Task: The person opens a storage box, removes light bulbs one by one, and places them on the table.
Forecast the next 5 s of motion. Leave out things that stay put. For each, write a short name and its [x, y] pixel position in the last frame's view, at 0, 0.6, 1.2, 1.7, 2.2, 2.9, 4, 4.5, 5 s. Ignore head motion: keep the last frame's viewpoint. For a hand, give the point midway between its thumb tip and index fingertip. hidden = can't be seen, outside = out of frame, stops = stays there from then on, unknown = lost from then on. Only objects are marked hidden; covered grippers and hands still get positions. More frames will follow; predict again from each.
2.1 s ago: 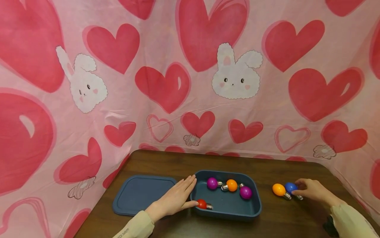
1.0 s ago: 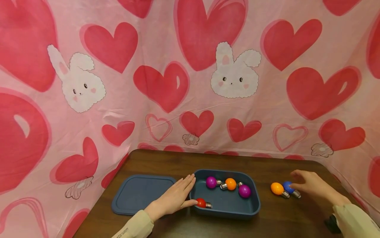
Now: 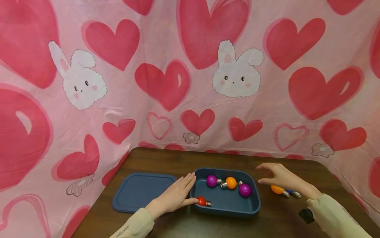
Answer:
orange light bulb: [230, 183] [230, 183] [230, 183] [229, 183] [228, 186] [229, 189] [239, 183] [252, 176] [269, 173]
right hand: [259, 178] [243, 179] [233, 180] [230, 185] [229, 188] [230, 192] [241, 187] [254, 179] [271, 176]

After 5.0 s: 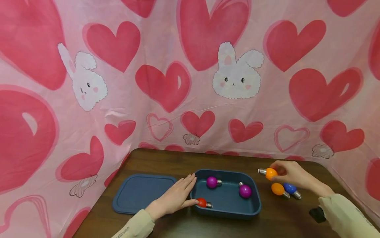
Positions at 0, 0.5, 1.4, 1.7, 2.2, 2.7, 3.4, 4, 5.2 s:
orange light bulb: [270, 174] [287, 176] [307, 187] [309, 192] stops
right hand: [271, 177] [290, 179] [312, 189] [314, 194] [315, 197] [313, 195] [314, 197] [314, 194] [277, 183]

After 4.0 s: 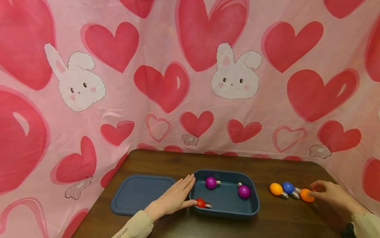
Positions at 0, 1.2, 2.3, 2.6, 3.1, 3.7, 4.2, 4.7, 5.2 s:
right hand: [312, 193] [275, 183] [246, 185] [242, 187] [240, 189] [241, 191] [237, 192] stops

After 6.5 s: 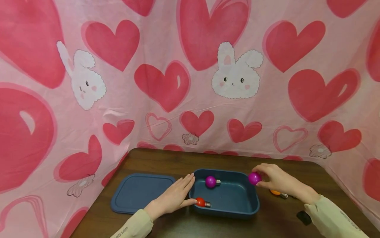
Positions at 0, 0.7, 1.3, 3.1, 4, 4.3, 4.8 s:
purple light bulb: [255, 178] [285, 180] [308, 186] hidden [323, 202] stops
right hand: [256, 182] [286, 184] [309, 187] unknown

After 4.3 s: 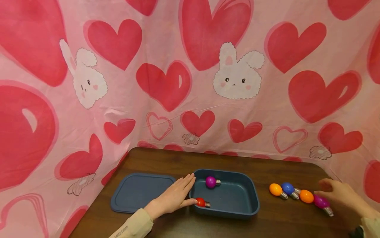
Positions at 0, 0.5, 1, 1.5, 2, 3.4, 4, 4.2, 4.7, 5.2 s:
right hand: [319, 191] [296, 184] [270, 182] [252, 181] [234, 183] [213, 186] [214, 189] [214, 190] [213, 191] [215, 189]

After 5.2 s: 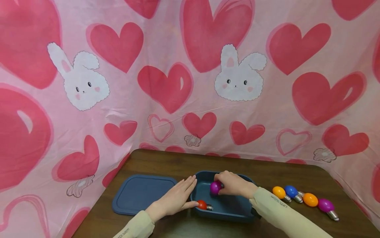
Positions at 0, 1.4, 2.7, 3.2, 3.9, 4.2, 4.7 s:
purple light bulb: [217, 188] [267, 185] [288, 204] stops
right hand: [216, 192] [269, 190] [291, 208] [292, 208] [293, 209] stops

